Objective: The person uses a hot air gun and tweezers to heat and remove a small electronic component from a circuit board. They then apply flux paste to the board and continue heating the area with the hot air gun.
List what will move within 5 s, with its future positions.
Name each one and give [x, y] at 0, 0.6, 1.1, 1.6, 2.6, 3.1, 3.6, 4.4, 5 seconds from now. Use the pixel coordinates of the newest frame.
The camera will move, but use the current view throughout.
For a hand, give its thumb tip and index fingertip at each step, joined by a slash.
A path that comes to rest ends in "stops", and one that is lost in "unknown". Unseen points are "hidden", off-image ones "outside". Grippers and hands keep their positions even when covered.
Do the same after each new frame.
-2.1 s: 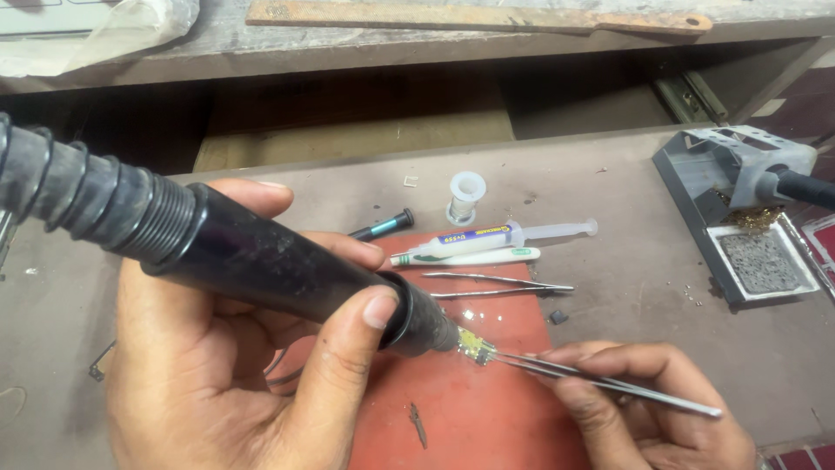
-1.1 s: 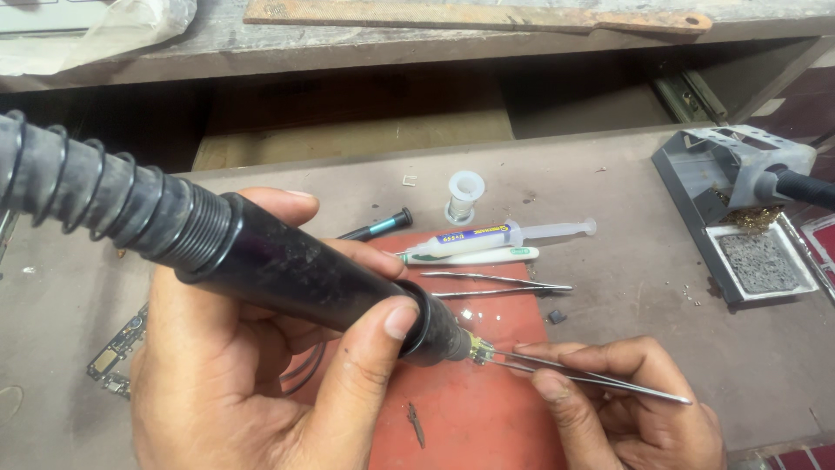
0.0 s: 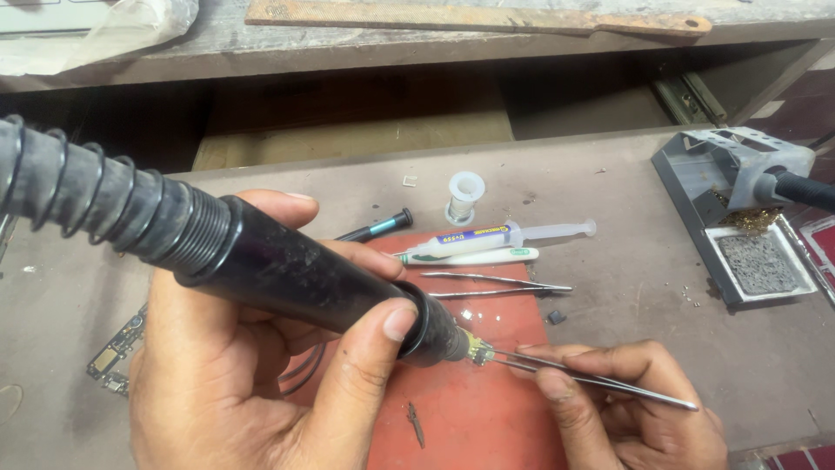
black hot air gun: [290, 274] [291, 270] [292, 271] [283, 270] [297, 267] [307, 271] [301, 266] [295, 271] [303, 272]
fine-tipped metal tweezers: [595, 379] [615, 352] [613, 350] [668, 376] [617, 372] [613, 380] [608, 389] stops
left hand: [388, 299]/[298, 206] [390, 294]/[303, 200] [388, 293]/[301, 199] [388, 298]/[291, 201] [395, 296]/[304, 196] [391, 300]/[314, 201] [393, 294]/[308, 200] stops
right hand: [556, 368]/[572, 366] [587, 346]/[607, 343] [581, 348]/[602, 341] [629, 356]/[672, 353] [589, 364]/[609, 358] [584, 371]/[604, 368] [573, 383]/[599, 376] stops

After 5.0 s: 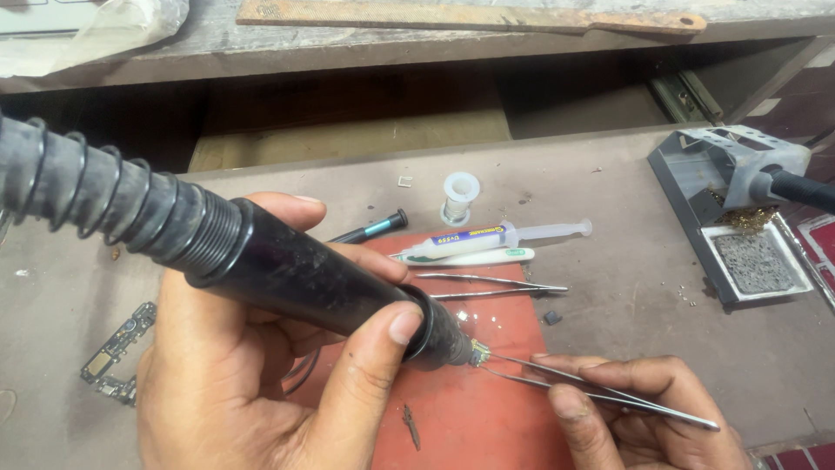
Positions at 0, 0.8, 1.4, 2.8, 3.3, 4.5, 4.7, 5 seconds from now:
right hand: [573, 386]/[598, 373] [570, 383]/[591, 377] [571, 383]/[594, 374] [566, 386]/[588, 376] [560, 384]/[582, 377] [555, 382]/[577, 378] stops

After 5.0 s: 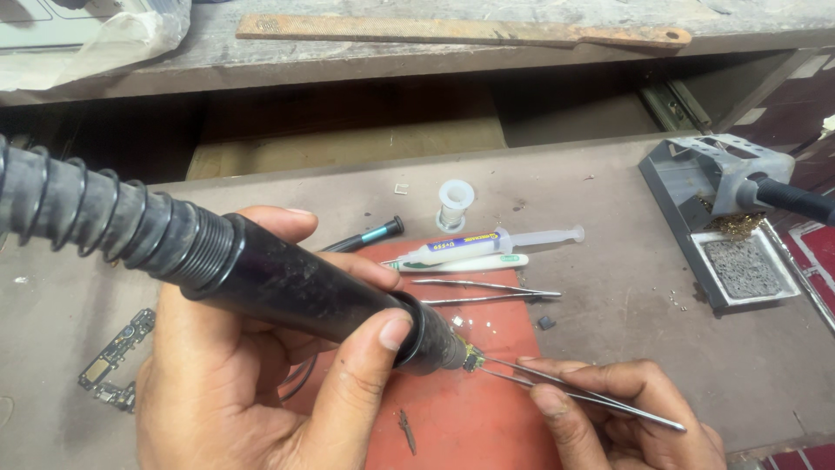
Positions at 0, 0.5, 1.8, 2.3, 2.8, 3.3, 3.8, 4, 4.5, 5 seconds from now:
black hot air gun: [286, 286] [287, 282] [289, 287] [290, 286] [295, 287] [303, 282] [305, 281] [298, 281] [302, 305] [337, 409]
fine-tipped metal tweezers: [583, 394] [581, 390] [583, 387] [584, 386] [584, 386] [583, 387] [582, 388] [579, 387] [580, 378] [580, 371]
left hand: [380, 312]/[298, 220] [382, 312]/[300, 220] [382, 312]/[298, 224] [378, 312]/[300, 224] [382, 314]/[304, 225] [386, 311]/[315, 222] [386, 310]/[313, 223] [388, 310]/[311, 220] [402, 333]/[310, 245] [269, 417]/[308, 364]
right hand: [551, 384]/[570, 384] [545, 381]/[564, 380] [548, 377]/[564, 374] [549, 377]/[566, 377] [549, 376]/[564, 376] [549, 378]/[566, 379] [547, 377]/[564, 380] [546, 376]/[563, 379] [546, 368]/[559, 368] [546, 359]/[559, 363]

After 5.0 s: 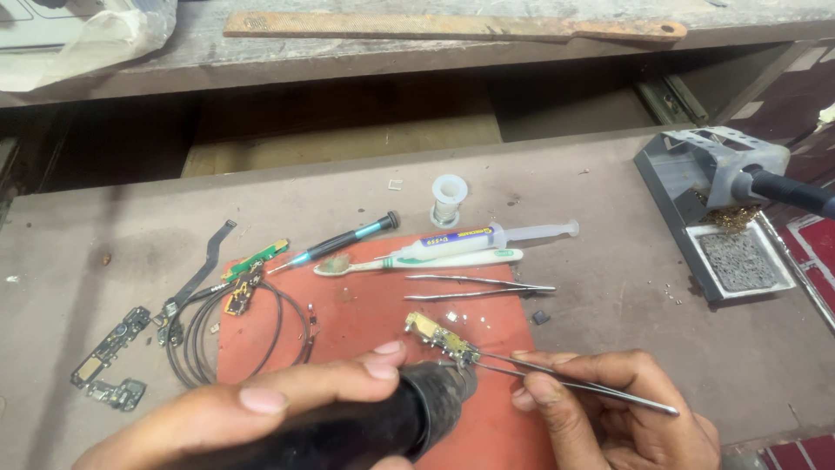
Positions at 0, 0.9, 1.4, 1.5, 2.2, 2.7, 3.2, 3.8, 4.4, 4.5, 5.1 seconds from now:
black hot air gun: [320, 437] [269, 400] [272, 405] [262, 398] [285, 301] [316, 300] [312, 302] [320, 302] [328, 301] [326, 301] [300, 294]
left hand: [246, 450]/[289, 390] [382, 395]/[296, 331] [391, 391]/[269, 325] [383, 387]/[265, 317] [387, 328]/[297, 230] [414, 335]/[336, 233] [414, 337]/[335, 232] [423, 337]/[344, 234] [429, 340]/[349, 230] [427, 338]/[347, 232] [401, 331]/[318, 227]
right hand: [542, 371]/[556, 375] [539, 362]/[558, 359] [539, 361]/[560, 357] [541, 362]/[562, 359] [541, 381]/[556, 381] stops

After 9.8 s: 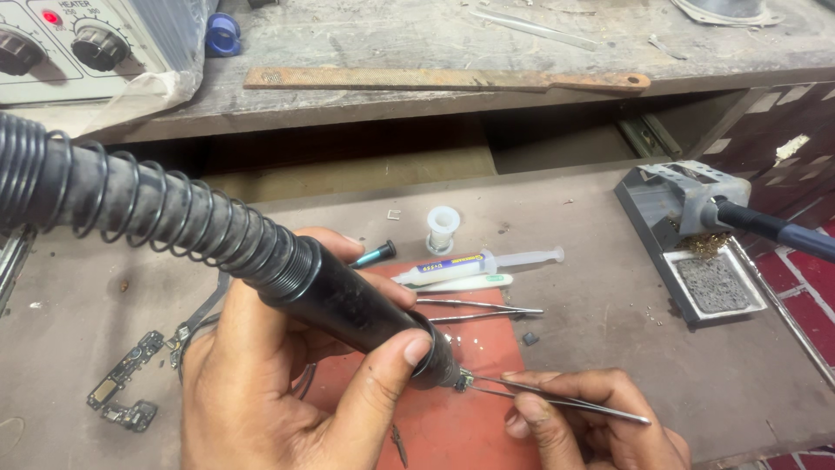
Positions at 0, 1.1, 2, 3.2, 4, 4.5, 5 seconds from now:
black hot air gun: [333, 299] [333, 321] [350, 338] [359, 342] [361, 345] [354, 342] [308, 352]
left hand: [409, 329]/[350, 250] [418, 354]/[349, 269] [433, 372]/[365, 279] [443, 375]/[380, 284] [444, 375]/[377, 287] [436, 374]/[371, 287] [406, 372]/[328, 295]

